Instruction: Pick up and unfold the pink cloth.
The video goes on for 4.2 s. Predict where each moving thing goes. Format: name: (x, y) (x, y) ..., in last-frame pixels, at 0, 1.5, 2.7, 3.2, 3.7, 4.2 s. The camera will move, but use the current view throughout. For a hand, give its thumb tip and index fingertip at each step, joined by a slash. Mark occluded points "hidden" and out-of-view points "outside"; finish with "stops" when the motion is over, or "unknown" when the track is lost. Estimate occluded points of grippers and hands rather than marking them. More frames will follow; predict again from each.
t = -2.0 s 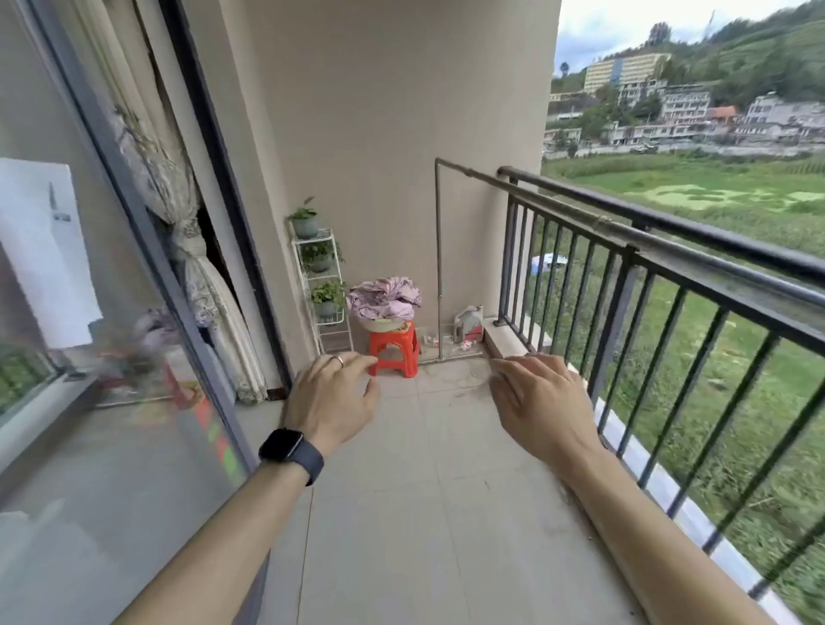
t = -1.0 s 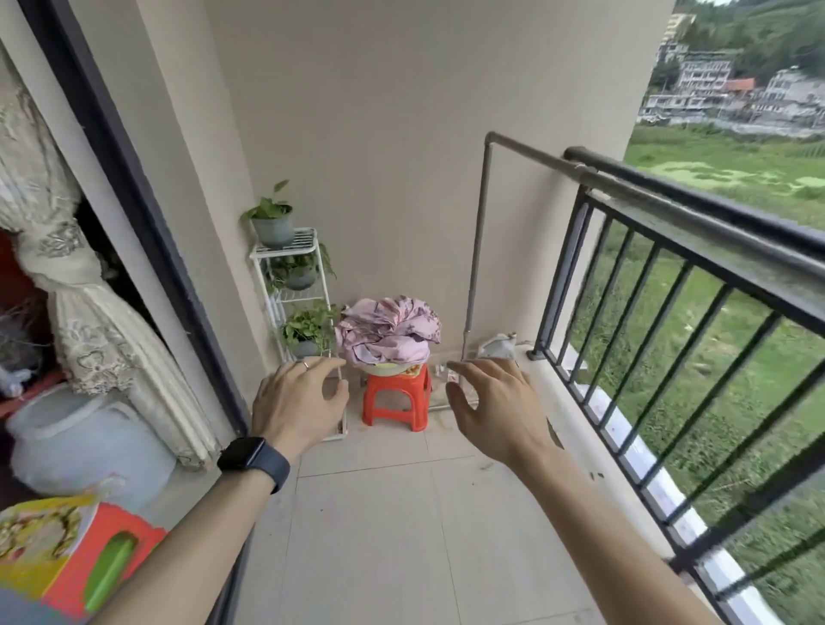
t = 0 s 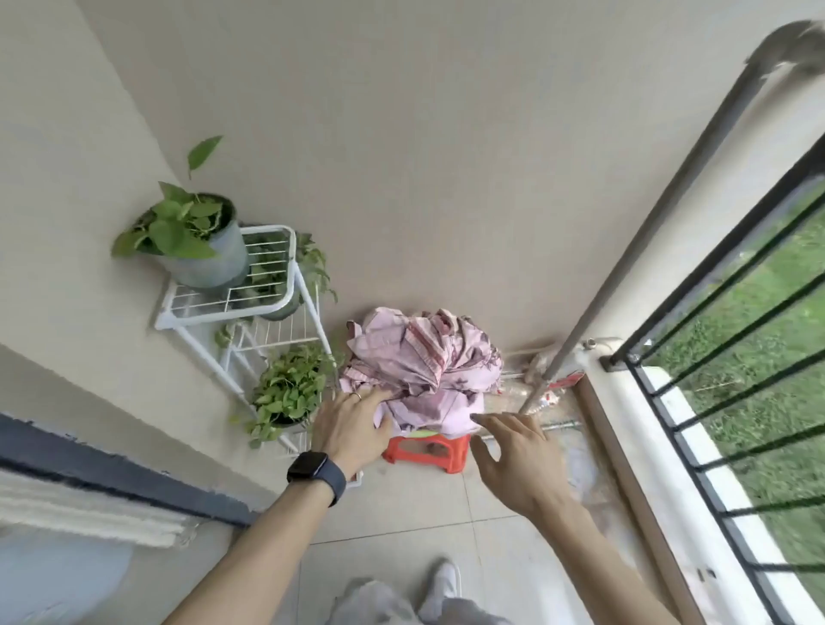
pink patterned cloth: (423, 366) (425, 347) (519, 5) outside (507, 28) (523, 40)
left hand: (388, 407)/(391, 386) (406, 274)/(407, 293) outside outside outside outside
right hand: (475, 439)/(471, 421) (462, 313)/(465, 313) outside outside outside outside

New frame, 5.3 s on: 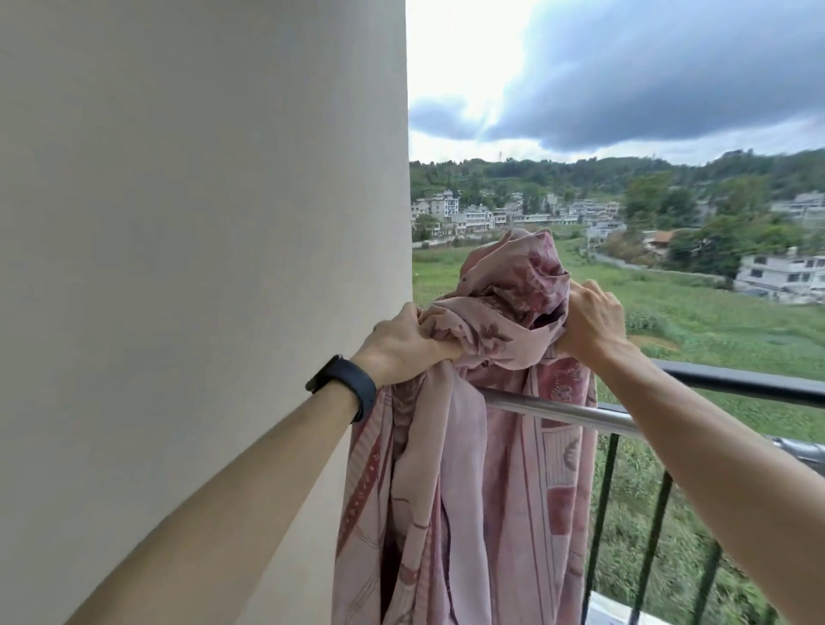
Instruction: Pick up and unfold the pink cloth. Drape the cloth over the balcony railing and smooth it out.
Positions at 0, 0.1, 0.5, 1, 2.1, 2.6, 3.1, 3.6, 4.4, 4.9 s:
pink patterned cloth: (474, 432) (510, 449) (668, 554) (666, 611) (647, 614) (668, 618) (651, 602) (576, 575) (594, 551) (580, 575)
left hand: (472, 349)/(439, 327) (513, 363)/(465, 335) (685, 554)/(562, 435) (559, 428)/(548, 429) (447, 419)/(444, 433) (444, 449)/(442, 454) (426, 395)/(430, 407) (382, 367)/(378, 371) (354, 370)/(356, 358) (382, 379)/(380, 380)
right hand: (558, 326)/(564, 306) (589, 331)/(600, 319) (727, 424)/(714, 400) (675, 489)/(751, 434) outside outside (567, 434)/(587, 387) (599, 446)/(594, 432) (567, 400)/(580, 417) (472, 407)/(475, 380)

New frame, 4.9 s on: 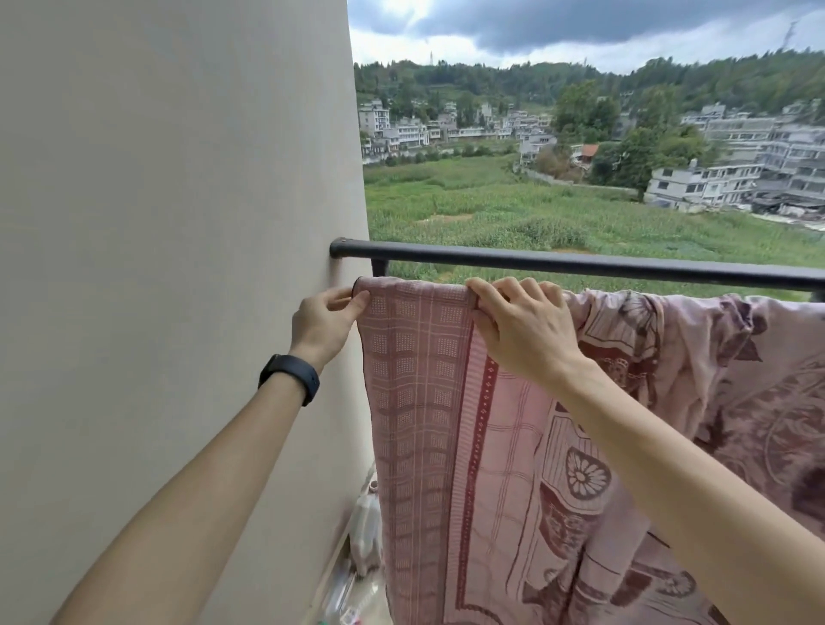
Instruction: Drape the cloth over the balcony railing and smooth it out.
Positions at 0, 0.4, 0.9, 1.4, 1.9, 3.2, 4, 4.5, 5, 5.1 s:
pink patterned cloth: (599, 457) (581, 453) (593, 442) (637, 420) (677, 447) (778, 492) (763, 478) outside outside outside
left hand: (368, 291)/(364, 294) (326, 270)/(326, 274) (358, 262)/(362, 273) (523, 294)/(509, 298) (508, 282)/(494, 289) (659, 321)/(627, 291) outside outside outside outside
right hand: (477, 311)/(476, 282) (491, 303)/(500, 284) (610, 299)/(630, 292) (719, 291)/(720, 313) (809, 322)/(806, 306) outside outside outside outside outside

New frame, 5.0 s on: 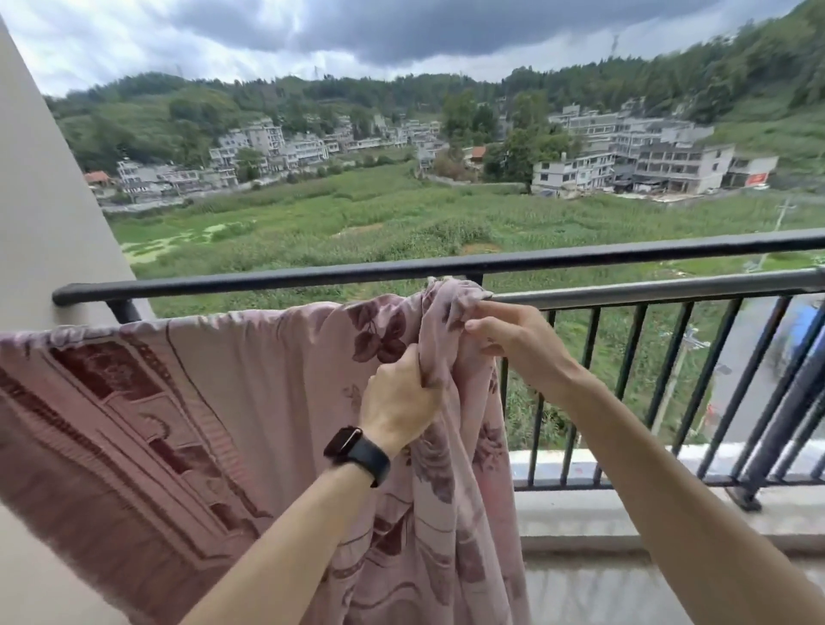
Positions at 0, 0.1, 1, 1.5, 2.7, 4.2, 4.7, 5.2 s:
pink patterned cloth: (309, 451) (303, 449) (283, 376) (172, 390) (172, 405) (114, 446) (149, 421) (327, 413)
left hand: (443, 374)/(434, 374) (398, 367)/(402, 367) (162, 276)/(165, 233) (70, 304)/(62, 287) (104, 279)/(111, 327) (98, 350)/(99, 348) (164, 266)/(165, 268) (477, 296)/(470, 293)
right hand: (467, 330)/(448, 321) (488, 317)/(488, 291) (337, 210)/(331, 207) (194, 268)/(182, 252) (141, 278)/(167, 297) (127, 358)/(127, 322) (223, 283)/(247, 277) (506, 253)/(492, 245)

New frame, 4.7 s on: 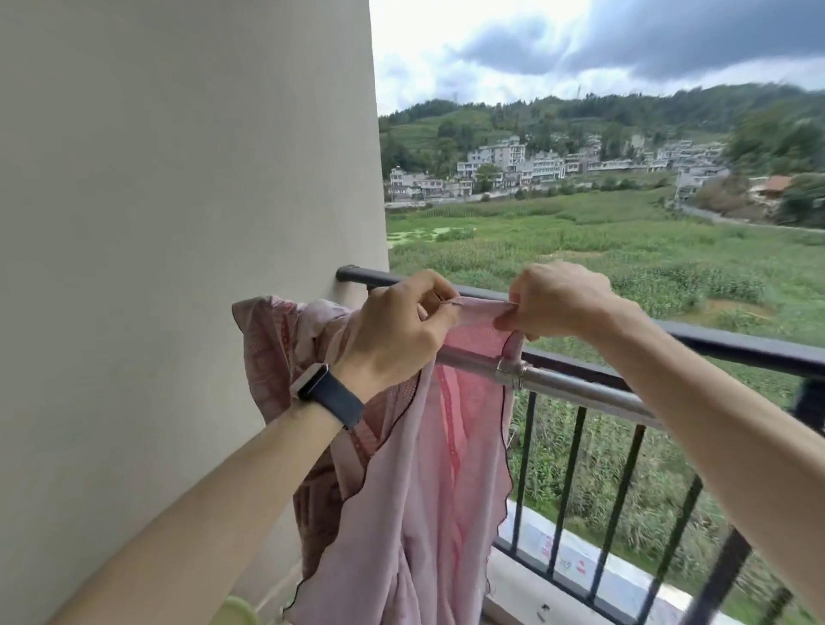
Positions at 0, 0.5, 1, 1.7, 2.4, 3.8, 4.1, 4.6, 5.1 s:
pink patterned cloth: (393, 457) (616, 588) outside outside outside hidden hidden hidden outside
left hand: (457, 298)/(457, 300) outside outside outside outside unknown
right hand: (494, 321)/(521, 322) outside outside outside outside unknown

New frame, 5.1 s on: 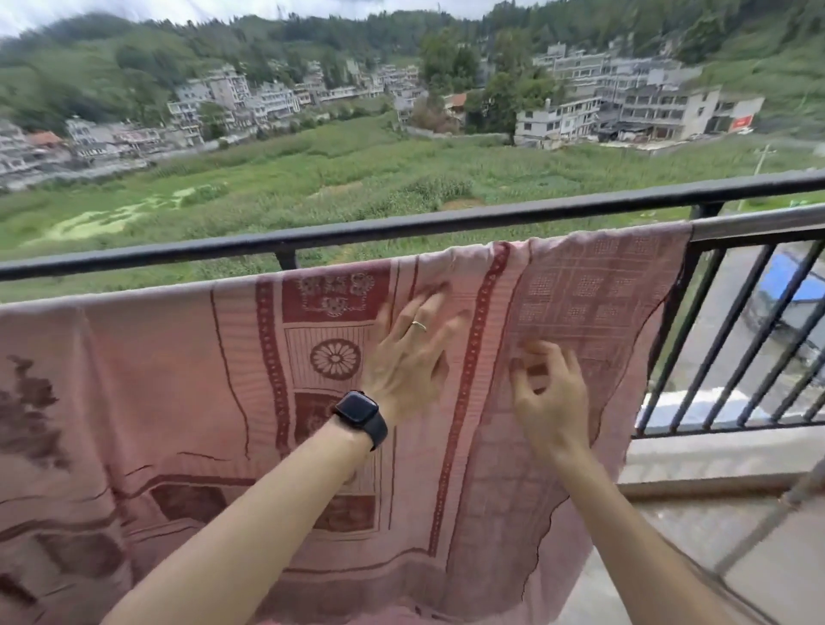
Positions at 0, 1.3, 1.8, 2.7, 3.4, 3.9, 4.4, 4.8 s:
pink patterned cloth: (297, 432) (515, 382) (538, 371) (642, 370) (670, 386) (745, 376) (764, 339) outside
left hand: (436, 351)/(458, 313) (640, 261)/(612, 233) (667, 287)/(679, 267) (776, 246)/(762, 200) (817, 262)/(792, 212) outside/(815, 199) outside outside
right hand: (516, 361)/(523, 340) (747, 319)/(741, 331) (772, 389)/(768, 415) (820, 305)/(799, 293) outside outside outside outside

